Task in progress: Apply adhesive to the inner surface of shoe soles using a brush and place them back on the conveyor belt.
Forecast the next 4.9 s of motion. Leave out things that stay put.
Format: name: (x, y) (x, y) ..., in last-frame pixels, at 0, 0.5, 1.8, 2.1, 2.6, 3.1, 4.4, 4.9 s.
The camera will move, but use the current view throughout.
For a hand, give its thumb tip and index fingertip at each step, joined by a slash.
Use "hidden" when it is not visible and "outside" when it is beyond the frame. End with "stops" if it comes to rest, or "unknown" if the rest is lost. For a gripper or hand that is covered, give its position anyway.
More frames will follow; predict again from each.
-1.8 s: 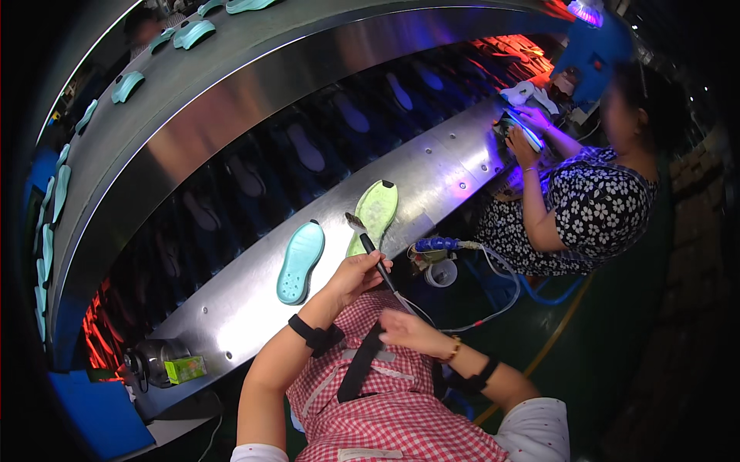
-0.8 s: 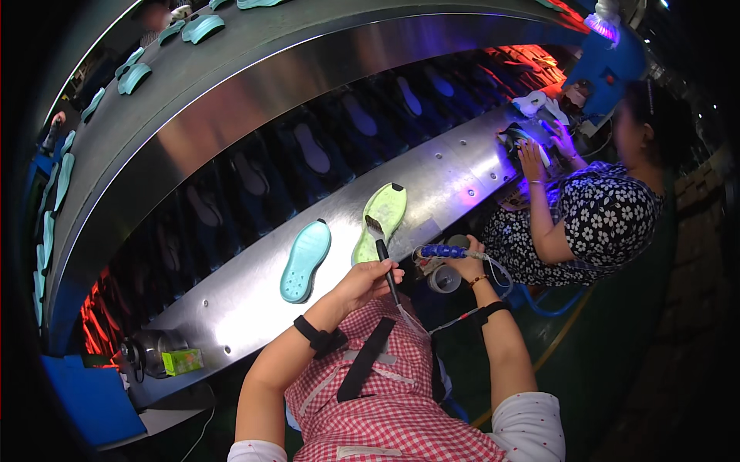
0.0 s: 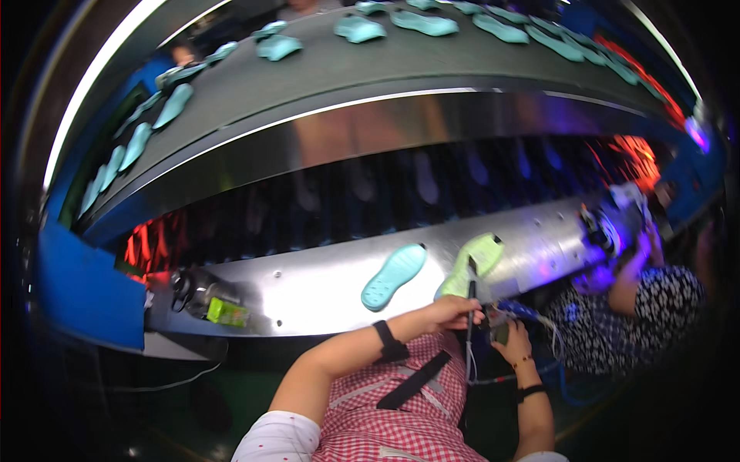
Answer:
black-handled glue brush with tube: (472, 293) (473, 282) (508, 271) (507, 263) (505, 259) (502, 254) (488, 266) (502, 265)
turquoise shoe sole: (173, 105) (173, 105) (173, 105) (173, 105) (178, 122) (183, 140) hidden (387, 21)
left hand: (476, 302)/(480, 309) (480, 290)/(485, 300) (151, 156)/(150, 151) (160, 151)/(145, 149) (172, 136)/(159, 133) (178, 131)/(167, 128) (391, 38)/(382, 27) (329, 232)/(339, 202)
right hand: (494, 347)/(510, 320) (504, 355)/(517, 324) (521, 278)/(518, 274) (527, 275)/(514, 277) (519, 270)/(518, 270) (517, 263)/(509, 255) (497, 278)/(499, 266) (513, 271)/(512, 260)

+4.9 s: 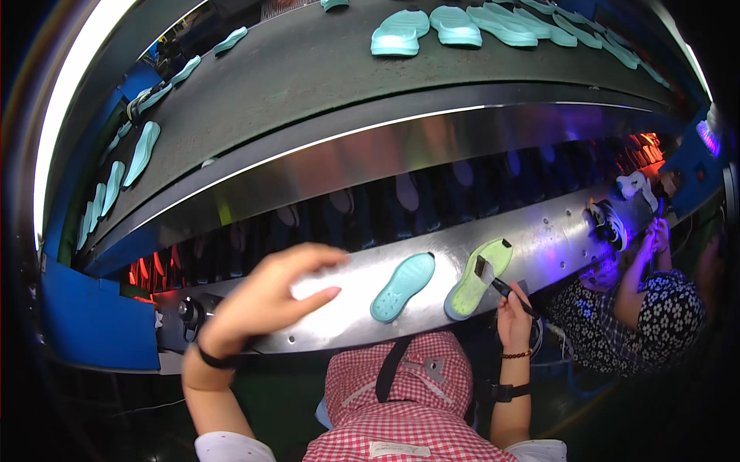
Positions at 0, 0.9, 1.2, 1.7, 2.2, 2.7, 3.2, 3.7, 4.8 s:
black-handled glue brush with tube: (502, 288) (504, 282) (464, 310) (393, 308) (381, 299) (367, 294) (385, 352) (375, 352) (392, 359)
turquoise shoe sole: (402, 286) (366, 345) (363, 323) (351, 325) (356, 326) (356, 322) (328, 314) (336, 331) (281, 324)
left hand: (339, 293)/(344, 257) (337, 339)/(382, 334) (328, 322)/(380, 309) (301, 311)/(357, 293) (314, 312)/(362, 296) (317, 312)/(358, 292) (293, 311)/(329, 290) (298, 314)/(345, 297) (236, 328)/(282, 287)
right hand: (512, 295)/(511, 282) (511, 290)/(510, 276) (471, 311)/(470, 294) (396, 310)/(391, 297) (383, 300)/(379, 289) (365, 298)/(362, 287) (379, 358)/(371, 349) (370, 353)/(359, 340) (391, 364)/(378, 351)

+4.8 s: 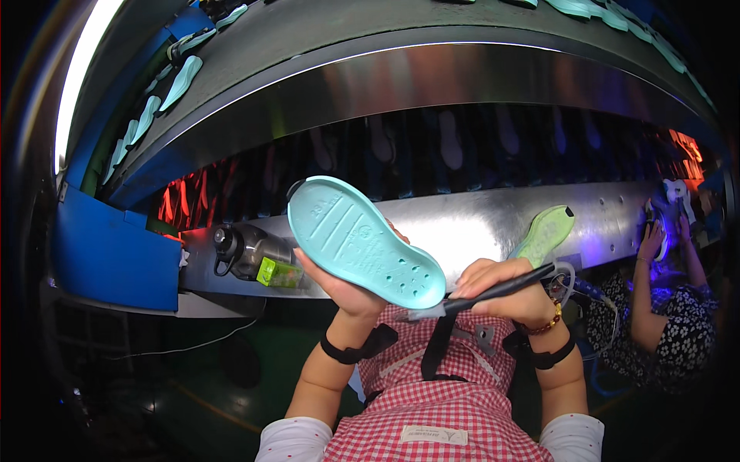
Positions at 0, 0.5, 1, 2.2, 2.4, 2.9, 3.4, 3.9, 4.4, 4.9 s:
black-handled glue brush with tube: (476, 299) (475, 303) (496, 321) (474, 284) (460, 284) (461, 313) (478, 290) (470, 289) (473, 288) (497, 317)
turquoise shoe sole: (362, 244) (417, 217) (464, 279) (415, 278) (412, 270) (394, 261) (375, 244) (396, 210) (406, 198) (461, 255)
left hand: (295, 249)/(363, 206) (367, 250)/(412, 227) (431, 269)/(454, 271) (361, 244)/(428, 237) (355, 249)/(421, 236) (327, 247)/(399, 220) (302, 235)/(372, 196) (352, 239)/(395, 204) (353, 226)/(393, 195) (420, 245)/(446, 243)
right hand: (474, 306)/(464, 289) (469, 313)/(460, 292) (490, 335)/(474, 324) (472, 296)/(468, 281) (456, 292)/(454, 275) (454, 324)/(445, 305) (477, 306)/(470, 288) (470, 301)/(463, 281) (471, 304)/(461, 283) (490, 334)/(474, 322)

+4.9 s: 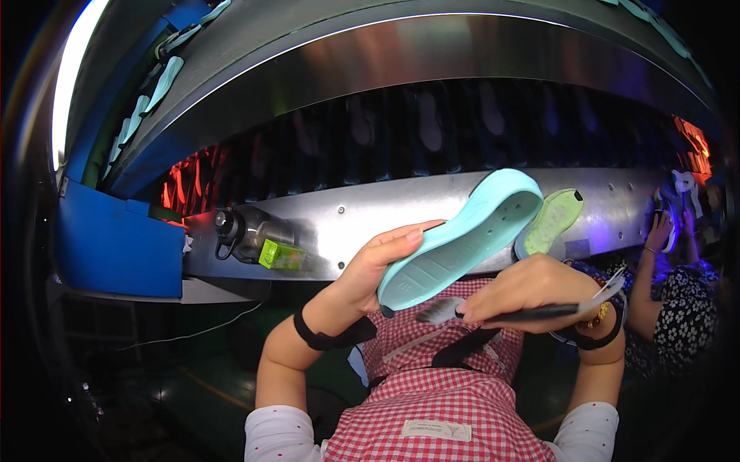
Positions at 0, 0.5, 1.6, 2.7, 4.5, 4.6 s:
black-handled glue brush with tube: (497, 312) (514, 311) (501, 278) (540, 236) (459, 265) (463, 271)
turquoise shoe sole: (462, 243) (453, 274) (422, 227) (193, 54) stops
turquoise shoe sole: hidden hidden outside outside (413, 228) (412, 229)
left hand: (419, 232)/(447, 229) (434, 258)/(450, 257) (388, 231)/(410, 212) (358, 7)/outside (373, 221)/(417, 206) (368, 220)/(414, 204)
right hand: (489, 328)/(474, 316) (513, 311)/(493, 311) (512, 286)/(499, 268) (541, 240)/(541, 226) (455, 263)/(448, 249) (459, 271)/(452, 258)

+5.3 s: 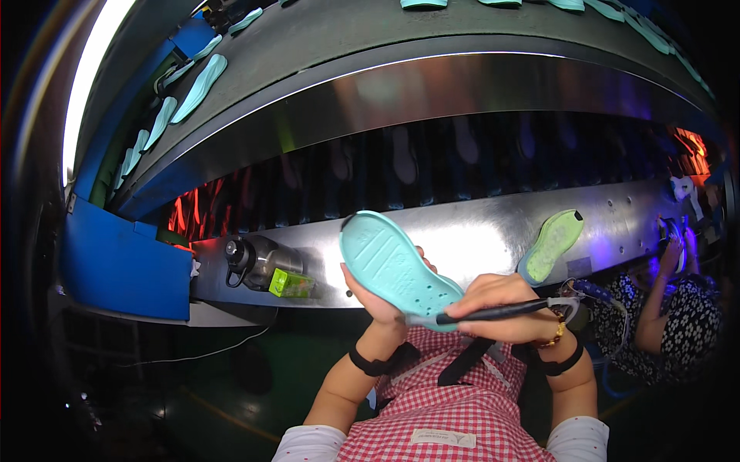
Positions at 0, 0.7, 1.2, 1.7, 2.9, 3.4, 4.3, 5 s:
black-handled glue brush with tube: (474, 314) (477, 301) (474, 328) (496, 322) (467, 342) (464, 328) (461, 309) (486, 339)
turquoise shoe sole: (397, 270) (380, 257) (441, 250) (447, 302) (387, 281) (372, 273) (386, 234) (450, 271)
left hand: (345, 265)/(403, 238) (309, 263)/(373, 219) (388, 272)/(425, 250) (424, 291)/(450, 286) (328, 268)/(392, 244) (303, 269)/(368, 231) (343, 265)/(388, 228) (403, 262)/(438, 253)
right hand: (468, 322)/(456, 306) (480, 312)/(471, 296) (471, 340)/(458, 324) (501, 340)/(482, 330) (461, 343)/(454, 330) (464, 343)/(453, 327) (461, 327)/(449, 310) (480, 350)/(464, 340)

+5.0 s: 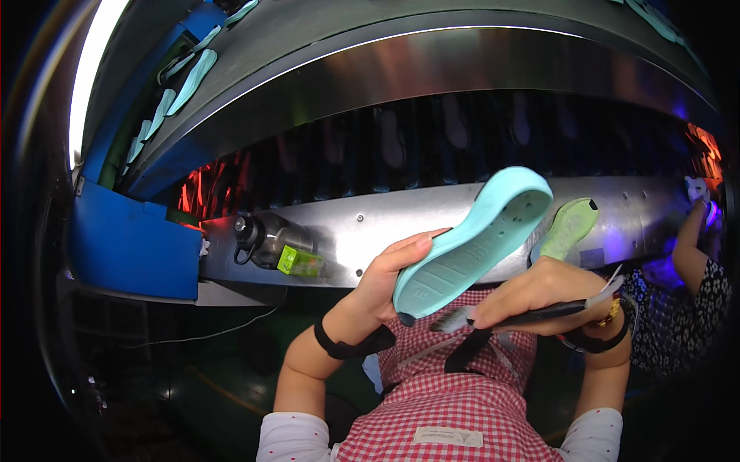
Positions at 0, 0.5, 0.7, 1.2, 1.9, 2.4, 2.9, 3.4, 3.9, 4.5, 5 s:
black-handled glue brush with tube: (509, 318) (523, 312) (518, 300) (512, 267) (551, 241) (546, 244) (552, 230) (514, 244) (474, 248) (491, 272) (501, 253)
turquoise shoe sole: (472, 245) (464, 277) (458, 264) (449, 233) (238, 42) stops
turquoise shoe sole: hidden hidden hidden outside outside outside (342, 38) (457, 261) (451, 255) (453, 257) (437, 250)
left hand: (423, 234)/(458, 228) (443, 264)/(460, 264) (433, 253)/(454, 251) (422, 233)/(443, 222) (296, 13)/(281, 15) (374, 13)/outside (311, 81)/(305, 68) (409, 242)/(466, 239) (411, 240)/(451, 227) (403, 230)/(462, 221) (377, 230)/(446, 215)
right hand: (502, 329)/(487, 317) (519, 315)/(497, 312) (507, 316)/(488, 299) (498, 268)/(493, 250) (555, 248)/(552, 228) (550, 248)/(547, 232) (559, 234)/(554, 221) (520, 246)/(515, 232) (462, 252)/(459, 235) (486, 283)/(476, 263) (495, 279)/(486, 262)

